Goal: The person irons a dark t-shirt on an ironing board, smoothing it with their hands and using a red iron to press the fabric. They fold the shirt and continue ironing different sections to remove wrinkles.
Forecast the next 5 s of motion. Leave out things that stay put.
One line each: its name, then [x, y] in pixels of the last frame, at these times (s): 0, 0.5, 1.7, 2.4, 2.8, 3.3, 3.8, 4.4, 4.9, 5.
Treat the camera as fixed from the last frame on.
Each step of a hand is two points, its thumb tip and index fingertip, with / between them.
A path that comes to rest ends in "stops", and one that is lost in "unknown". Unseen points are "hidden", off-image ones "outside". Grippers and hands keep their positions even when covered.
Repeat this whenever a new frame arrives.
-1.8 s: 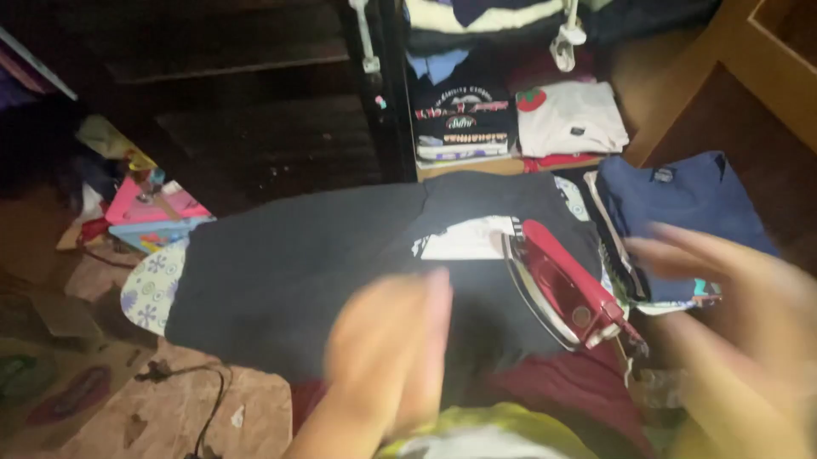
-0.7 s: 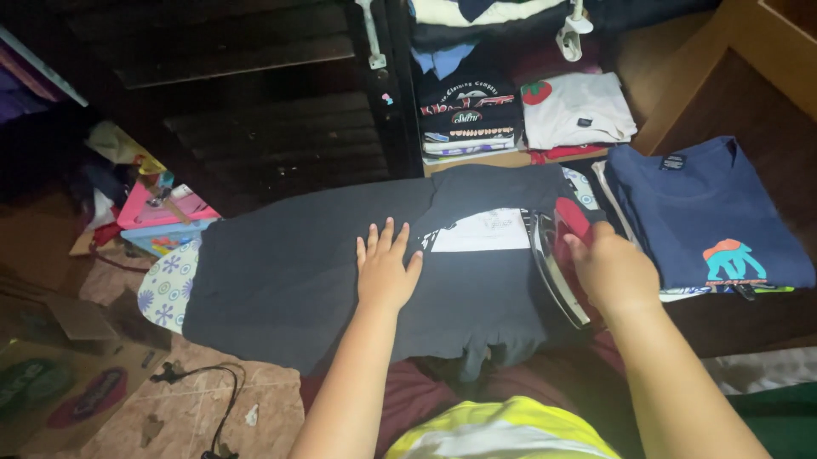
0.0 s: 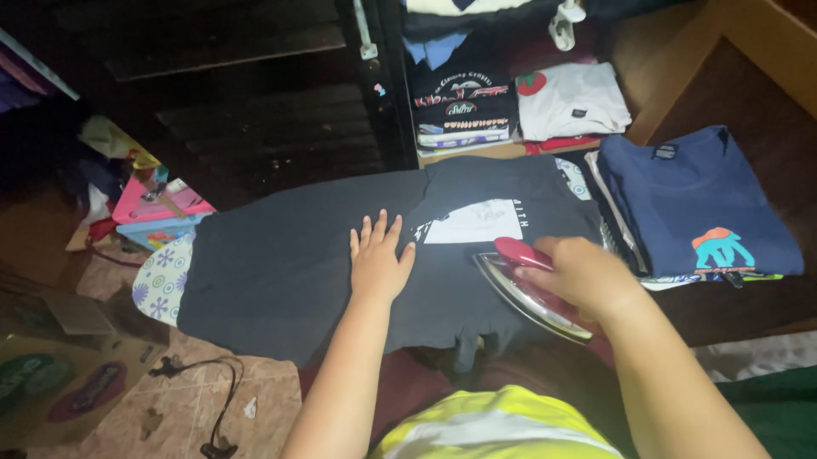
red clothes iron: [543, 291] [566, 270] stops
right hand: [532, 276]/[537, 258] [559, 235]/[583, 240] [555, 249]/[575, 244] [549, 246]/[565, 236] stops

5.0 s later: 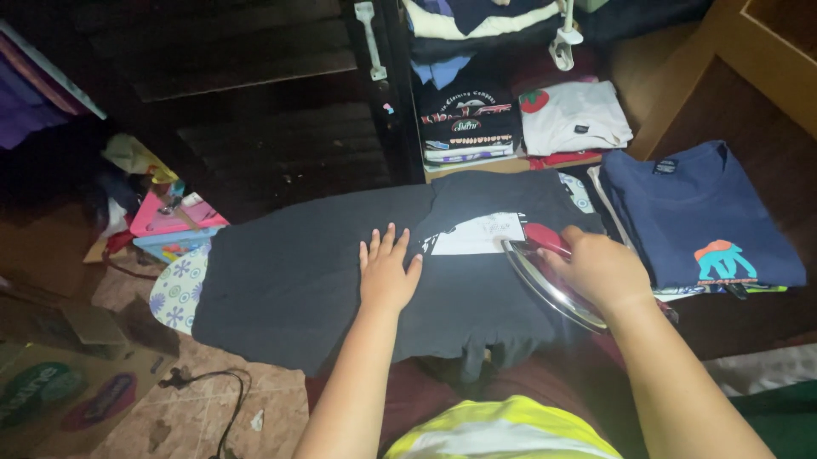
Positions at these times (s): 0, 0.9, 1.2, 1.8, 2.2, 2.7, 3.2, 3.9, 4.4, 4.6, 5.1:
right hand: [547, 254]/[565, 243] [548, 256]/[566, 246] [549, 257]/[566, 245] [545, 255]/[558, 243] [544, 259]/[555, 243] [544, 259]/[558, 244] [544, 259]/[558, 242] [543, 259]/[557, 245] [546, 255]/[557, 243] [544, 259]/[551, 245] [540, 261]/[549, 249]

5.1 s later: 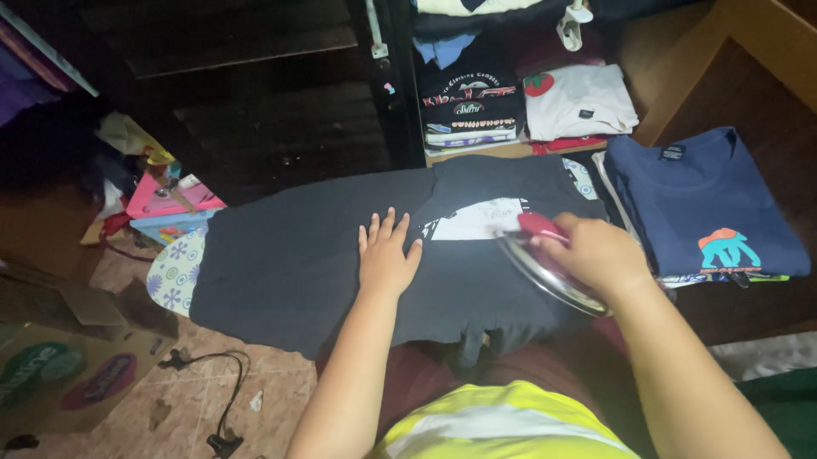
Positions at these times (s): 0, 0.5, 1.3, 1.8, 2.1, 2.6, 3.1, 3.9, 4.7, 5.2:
red clothes iron: [559, 264] [555, 273] [561, 265] [543, 277] [543, 274] [505, 266] [492, 275] [546, 277] [551, 281] [582, 258]
left hand: [419, 244]/[407, 218] [419, 243]/[407, 218] [419, 242]/[407, 217] [418, 245]/[407, 218] [424, 287]/[414, 258] [273, 311]/[254, 298] stops
right hand: [542, 248]/[551, 236] [540, 256]/[547, 240] [541, 243]/[557, 231] [521, 262]/[529, 242] [521, 259]/[533, 240] [480, 253]/[495, 236] [465, 266]/[481, 244] [517, 261]/[541, 252] [517, 257]/[543, 258] [569, 226]/[589, 231]

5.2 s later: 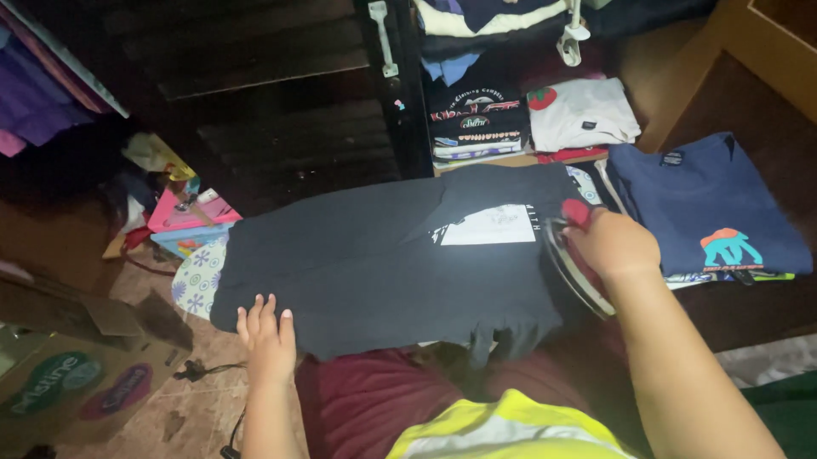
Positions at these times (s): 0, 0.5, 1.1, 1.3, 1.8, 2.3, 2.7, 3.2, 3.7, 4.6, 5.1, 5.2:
red clothes iron: [586, 258] [580, 262] [581, 263] [573, 263] [469, 291] [452, 292] [571, 269] [732, 222] [717, 207] stops
dark t-shirt with white print: [411, 263] [411, 263] [411, 263] [411, 263] [411, 263] [411, 263] [411, 263] [411, 267] [410, 266] [416, 265] [414, 219] [415, 221]
left hand: [284, 316]/[271, 299] [286, 319]/[271, 302] [285, 320]/[272, 301] [285, 319]/[271, 301] [287, 321]/[274, 302] [288, 320]/[275, 302] [284, 320]/[271, 301] [240, 330]/[217, 334] [241, 360]/[244, 352] [192, 354]/[194, 334] [274, 264]/[262, 235] [286, 285]/[286, 243]
right hand: [572, 227]/[593, 232] [559, 237]/[588, 241] [564, 234]/[592, 239] [552, 246]/[585, 252] [442, 287]/[461, 272] [429, 286]/[445, 273] [547, 257]/[565, 254] [712, 184]/[743, 192] [672, 223]/[692, 200] [593, 337]/[582, 317] [583, 215]/[587, 191] [591, 236]/[590, 207]

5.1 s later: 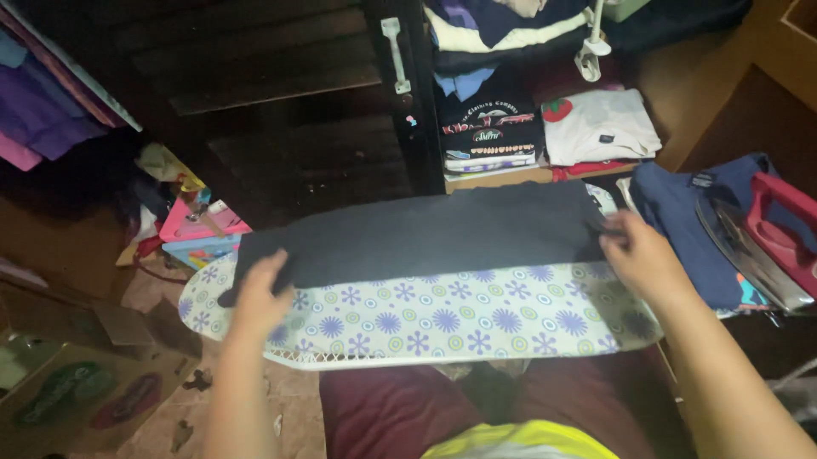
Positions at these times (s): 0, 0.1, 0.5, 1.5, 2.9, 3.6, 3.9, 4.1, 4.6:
dark t-shirt with white print: [425, 238] [426, 240] [426, 240] [427, 295] [446, 267] [439, 269] stops
left hand: [282, 283]/[271, 253] [294, 304]/[294, 261] [266, 283]/[282, 261] [236, 293]/[208, 291] [263, 278]/[271, 262] [295, 247]/[300, 228] [373, 269]/[363, 242] [370, 270]/[359, 243] [393, 293]/[386, 271]
right hand: [604, 238]/[609, 212] [612, 259]/[612, 228] [628, 244]/[615, 235] [573, 219]/[596, 214] [545, 223]/[557, 205] [553, 218]/[566, 202] [556, 204]/[561, 192] [555, 197]/[561, 181] [687, 314]/[679, 314]

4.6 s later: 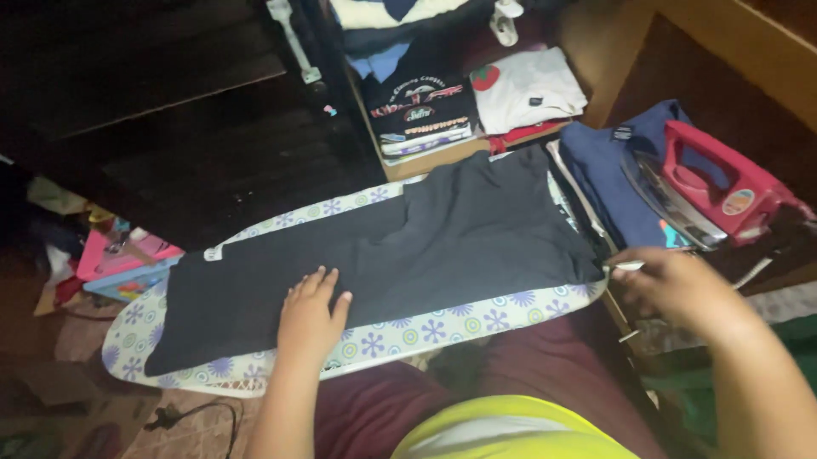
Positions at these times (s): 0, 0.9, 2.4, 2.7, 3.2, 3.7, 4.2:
dark t-shirt with white print: [383, 261] [379, 259] [370, 268] [367, 270] [364, 272] stops
left hand: [339, 292]/[329, 269] [161, 333]/[144, 340] [491, 206]/[493, 194] [433, 195]/[423, 176] [409, 181]/[413, 174] [400, 197]/[385, 200] [390, 199]/[384, 188]
right hand: [620, 263]/[614, 263] [597, 275]/[603, 260] [588, 279]/[587, 272] [587, 280]/[585, 269] [586, 278]/[589, 267] [588, 285]/[586, 272] [612, 280]/[592, 265]

